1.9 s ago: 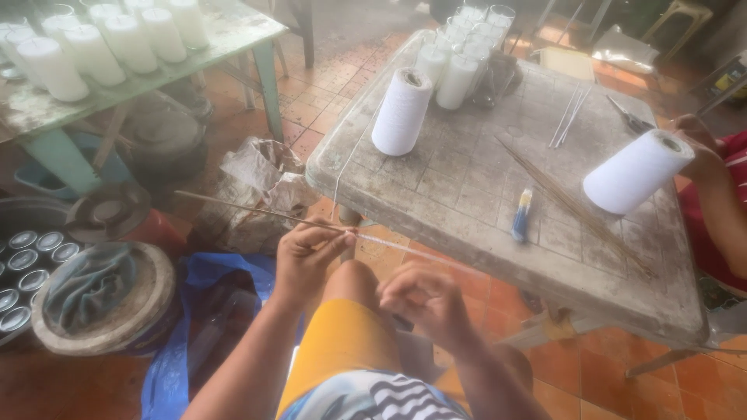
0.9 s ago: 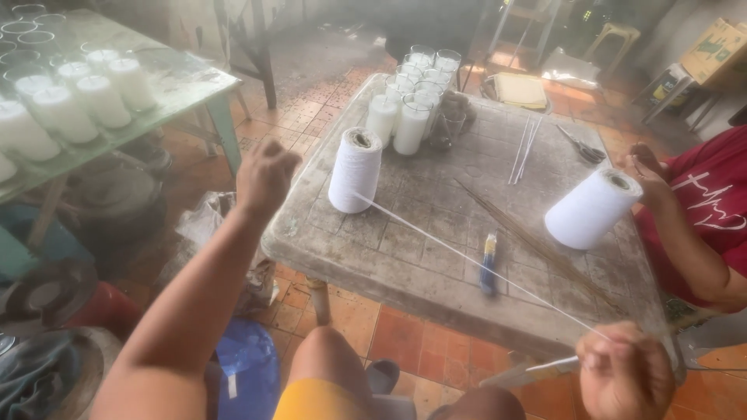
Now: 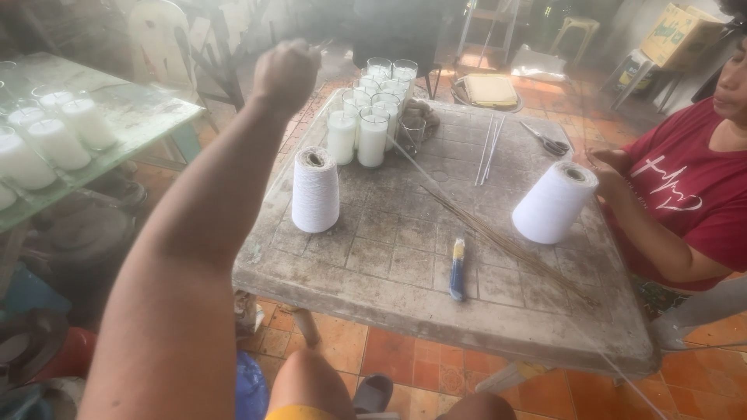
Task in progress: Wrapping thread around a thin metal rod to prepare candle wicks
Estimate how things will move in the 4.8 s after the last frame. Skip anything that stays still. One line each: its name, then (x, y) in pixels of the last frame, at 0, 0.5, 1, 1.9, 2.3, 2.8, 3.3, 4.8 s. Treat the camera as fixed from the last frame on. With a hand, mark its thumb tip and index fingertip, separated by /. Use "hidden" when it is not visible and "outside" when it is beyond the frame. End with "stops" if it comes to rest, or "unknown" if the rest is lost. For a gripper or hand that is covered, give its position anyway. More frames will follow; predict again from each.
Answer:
thin rod wrapped with thread: hidden hidden hidden (328, 349) (275, 275) (335, 341) outside outside
white thread strand: (449, 204) (347, 277) outside outside (298, 394) outside outside outside

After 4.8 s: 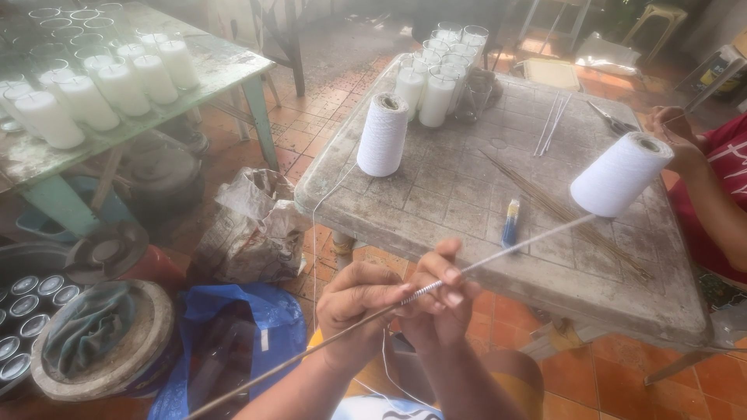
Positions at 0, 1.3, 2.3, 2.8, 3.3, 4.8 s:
thin rod wrapped with thread: (409, 299) (398, 297) (397, 296) (395, 291) (397, 289) (397, 285)
white thread strand: (384, 350) (373, 359) (373, 353) (366, 352) (365, 351) (370, 345)
left hand: (406, 298)/(407, 292) (395, 298)/(397, 287) (387, 301)/(395, 288) (380, 299)/(388, 284) (383, 296)/(383, 284) (378, 295)/(381, 285)
right hand: (472, 288)/(453, 247) (468, 274)/(460, 280) (459, 272)/(460, 280) (449, 261)/(458, 261) (453, 264)/(458, 256) (446, 274)/(463, 244)

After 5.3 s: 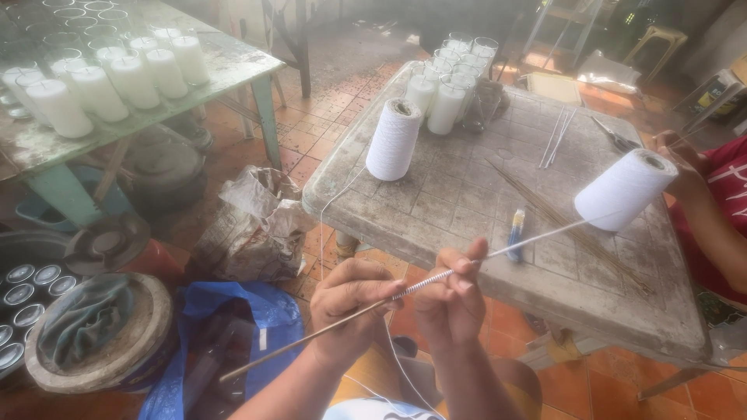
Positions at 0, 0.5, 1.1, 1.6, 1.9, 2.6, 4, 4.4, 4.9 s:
thin rod wrapped with thread: (414, 287) (418, 289) (417, 288) (417, 288) (426, 295) (424, 286) (425, 289) stops
right hand: (462, 284)/(482, 243) (463, 281)/(476, 235) (466, 280)/(477, 258) (466, 283)/(478, 256) (496, 288)/(479, 286) (468, 279)/(481, 245) (493, 279)/(482, 273) (493, 267)/(481, 273) (498, 274)/(486, 276)

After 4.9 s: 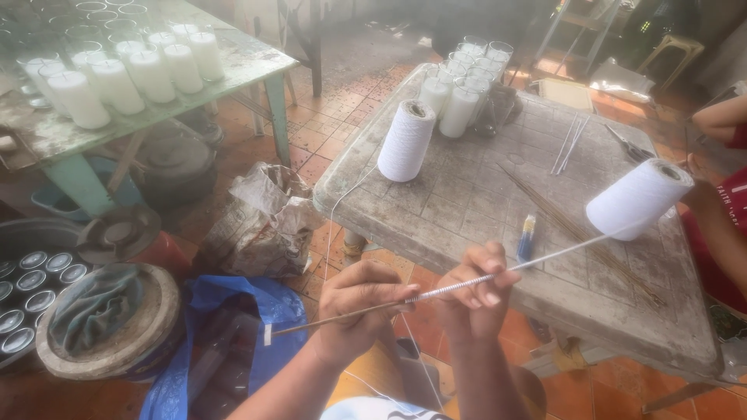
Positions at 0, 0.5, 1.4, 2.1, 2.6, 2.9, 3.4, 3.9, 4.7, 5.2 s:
thin rod wrapped with thread: (446, 289) (454, 284) (453, 278) (472, 271) (473, 263) (476, 267) (481, 258) (478, 256) (481, 262) (484, 268)
white thread strand: (412, 337) (411, 339) (410, 339) (413, 340) (416, 340) (419, 335) (422, 330) (392, 344) (405, 341) (403, 343)
left hand: (405, 299)/(414, 289) (405, 299)/(413, 287) (400, 295)/(410, 284) (397, 295)/(405, 282) (398, 289)/(406, 279) (403, 289)/(415, 279) (406, 286)/(415, 275) (411, 282)/(422, 269) (416, 287)/(426, 277) (415, 294)/(424, 283)
right hand: (513, 275)/(501, 277) (514, 273)/(499, 275) (486, 278)/(505, 249) (506, 260)/(512, 254) (501, 256)/(519, 230) (531, 252)/(516, 252) (532, 246)/(513, 248) (528, 243)/(515, 246) (529, 262)/(513, 249) (535, 261)/(517, 260)

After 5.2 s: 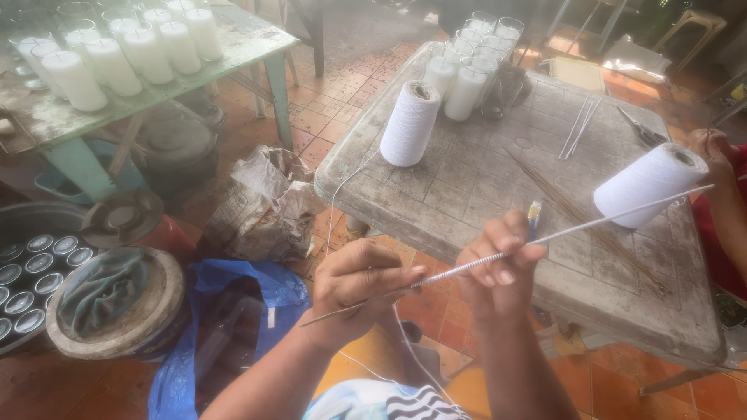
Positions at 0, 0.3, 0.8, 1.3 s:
thin rod wrapped with thread: (488, 259) (478, 252) stops
right hand: (542, 252)/(523, 250) (518, 255)/(517, 234) (506, 253)/(509, 223) (494, 245)/(511, 209)

